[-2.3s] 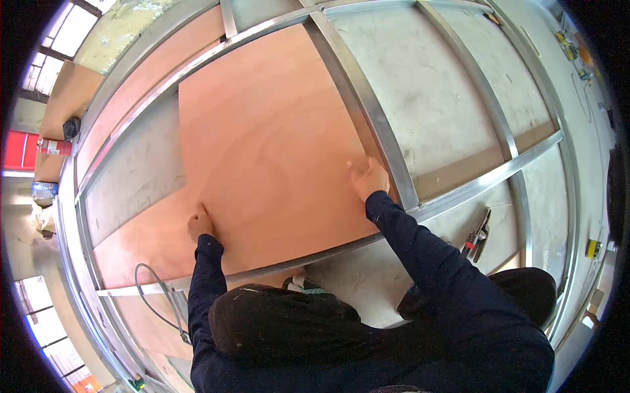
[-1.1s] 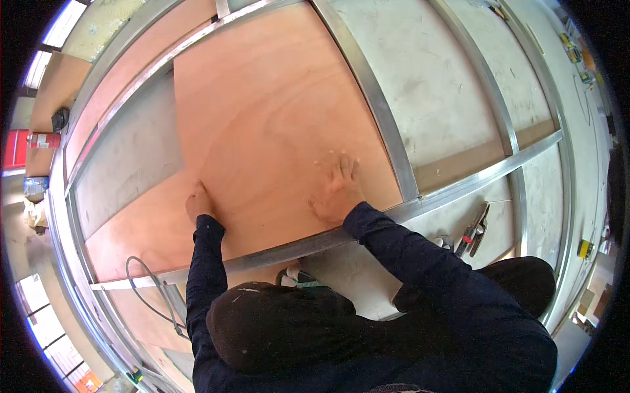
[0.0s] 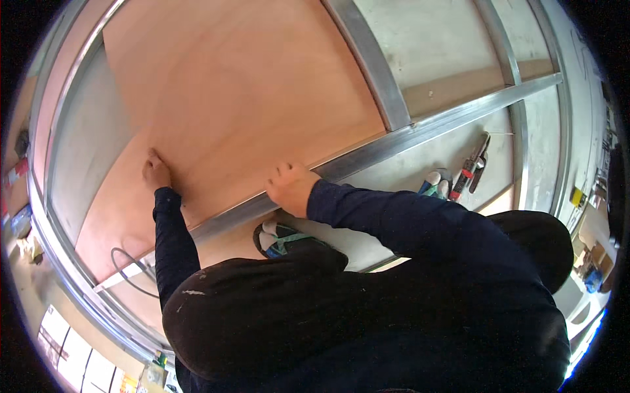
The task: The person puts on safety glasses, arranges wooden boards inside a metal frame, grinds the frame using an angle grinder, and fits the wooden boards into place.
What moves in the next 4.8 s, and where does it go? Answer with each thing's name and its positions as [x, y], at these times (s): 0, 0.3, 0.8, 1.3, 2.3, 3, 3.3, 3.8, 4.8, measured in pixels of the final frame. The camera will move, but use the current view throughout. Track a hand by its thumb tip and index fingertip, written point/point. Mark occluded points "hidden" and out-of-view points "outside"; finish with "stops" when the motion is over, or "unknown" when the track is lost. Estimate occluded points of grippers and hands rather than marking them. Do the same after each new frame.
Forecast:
wide plywood board: [231, 84] [236, 84] [234, 72] [228, 72] [221, 64] [211, 65] [223, 61] [227, 67] [230, 70]
left hand: [151, 148]/[157, 160] [149, 150]/[154, 162] [152, 147]/[156, 159] [151, 148]/[156, 158] [157, 148]/[145, 143] [157, 156]/[134, 122] [159, 153]/[134, 119] [165, 159]/[138, 131] [162, 105]/[143, 87]
right hand: [280, 198]/[281, 186] [284, 194]/[281, 187] [283, 194]/[283, 188] [278, 191]/[279, 184] [280, 188]/[277, 172] [288, 147]/[251, 109] unknown

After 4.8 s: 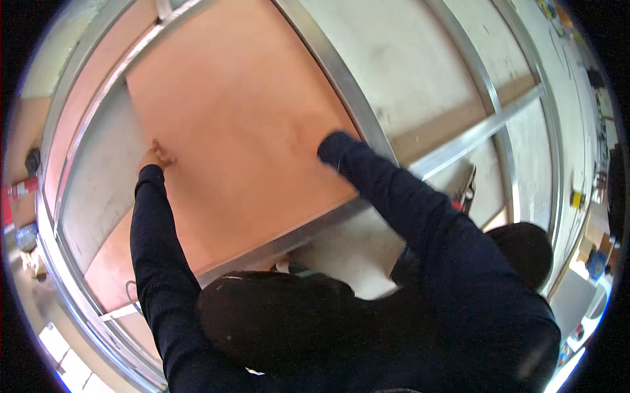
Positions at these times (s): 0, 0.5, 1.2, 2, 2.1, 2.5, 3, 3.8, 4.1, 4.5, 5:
wide plywood board: [241, 128] [250, 132] [233, 124] [240, 119] [234, 126] [252, 118] [254, 122] [254, 138] stops
left hand: [182, 157]/[163, 138] [173, 162]/[159, 174] [158, 156]/[155, 171] [164, 166]/[151, 173] [175, 178]/[154, 178] [184, 205]/[164, 194] [189, 214]/[167, 199] [198, 235]/[182, 224] stops
right hand: [308, 128]/[306, 114] [343, 108]/[363, 95] [338, 103]/[356, 98] [335, 104]/[357, 94] [336, 106]/[358, 91] [341, 120]/[354, 91] [345, 119]/[355, 90] [346, 115]/[358, 96] [344, 115]/[354, 83] [345, 120]/[357, 87] [345, 121]/[359, 95]

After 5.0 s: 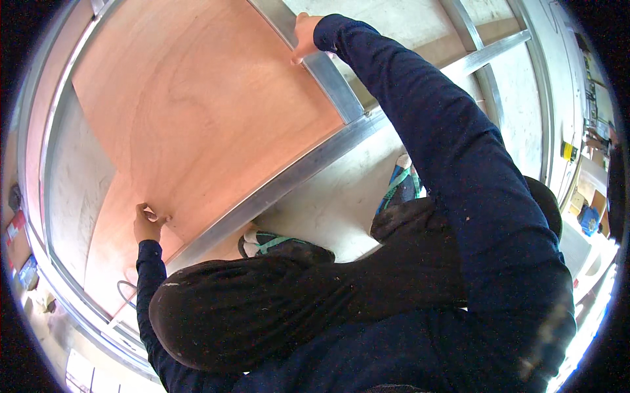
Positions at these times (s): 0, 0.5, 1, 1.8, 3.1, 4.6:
wide plywood board: [192, 98] [192, 100] [191, 105] [179, 89] stops
left hand: [167, 220]/[146, 208] [167, 220]/[146, 209] [170, 219]/[149, 207] [172, 217]/[140, 181] [169, 192]/[142, 162] [240, 150]/[231, 147]
right hand: [295, 64]/[311, 35] [297, 64]/[309, 30] [299, 64]/[309, 20] [302, 59]/[317, 21] [278, 52]/[295, 10] [383, 66]/[375, 27]

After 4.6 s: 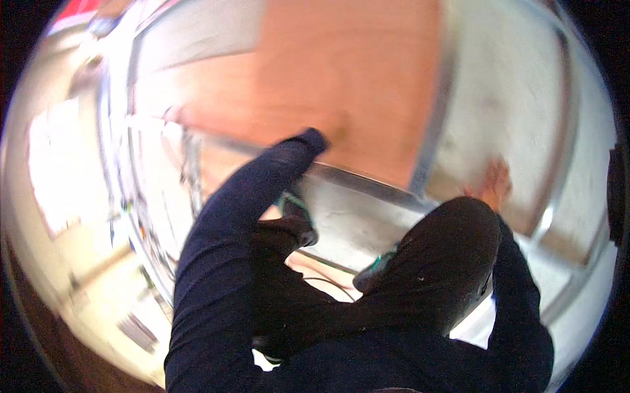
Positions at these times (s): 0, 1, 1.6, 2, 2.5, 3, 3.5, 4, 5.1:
left hand: [339, 131]/[336, 123] [358, 185]/[348, 163] [372, 185]/[366, 168] [322, 185]/[317, 178] [261, 339]/[264, 337] [252, 381]/[259, 379] [174, 335]/[183, 339] [160, 337]/[164, 338] [136, 289]/[137, 283]
right hand: [469, 182]/[492, 157] [492, 166]/[493, 148] [497, 155]/[499, 145] [477, 166]/[459, 175] [454, 332]/[449, 322] outside/[326, 367] [186, 312]/[231, 329] [125, 269]/[163, 286] [102, 213]/[108, 211]

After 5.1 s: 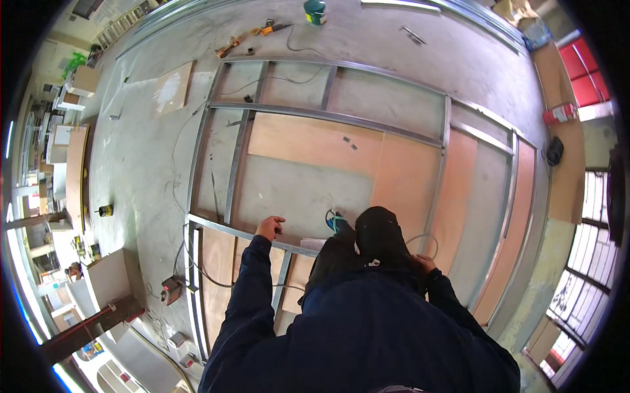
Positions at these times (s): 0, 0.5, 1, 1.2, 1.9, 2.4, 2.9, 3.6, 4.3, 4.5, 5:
orange angle grinder: [270, 29] [270, 29] [270, 29] [270, 29] [270, 29] [264, 32] [251, 32] [315, 91] [237, 240] [219, 260] [240, 301]
left hand: [277, 226]/[283, 223] [269, 234]/[276, 241] [252, 154]/[256, 153] [220, 115]/[224, 114] [328, 68]/[333, 71] [378, 23]/[385, 23] [410, 16]/[414, 15] [347, 79]/[352, 89] [387, 138]/[386, 120] [386, 156]/[383, 137] [391, 168]/[385, 166]
right hand: [412, 257]/[408, 259] [401, 159]/[403, 165] [340, 61]/[344, 65] [329, 38]/[334, 41] [296, 20]/[297, 22] [278, 36]/[277, 34] [258, 34]/[262, 34] [319, 81]/[329, 91] [245, 228]/[252, 232] [221, 260]/[232, 258] [238, 304]/[244, 300]

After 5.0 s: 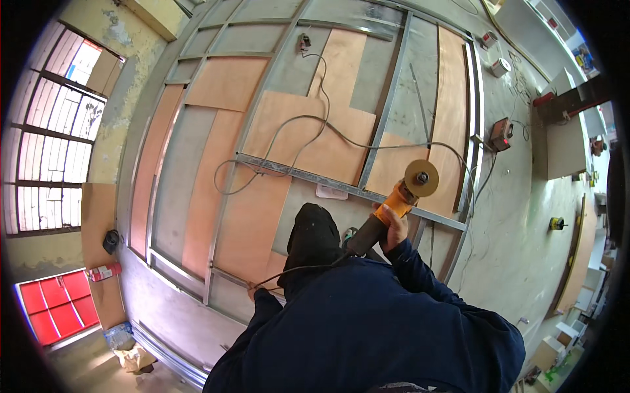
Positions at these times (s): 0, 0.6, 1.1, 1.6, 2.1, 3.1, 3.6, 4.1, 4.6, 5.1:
orange angle grinder: [392, 207] [376, 97] [352, 22] outside outside [274, 38] stops
left hand: [248, 276]/[254, 276] [241, 194]/[253, 204] [270, 143]/[269, 152] [302, 29]/[299, 35] outside/[294, 1] [274, 91]/[268, 94] [253, 101]/[250, 104] stops
right hand: [393, 207]/[390, 203] [375, 86]/[366, 91] [354, 14]/[348, 23] outside outside [281, 39]/[275, 40] stops

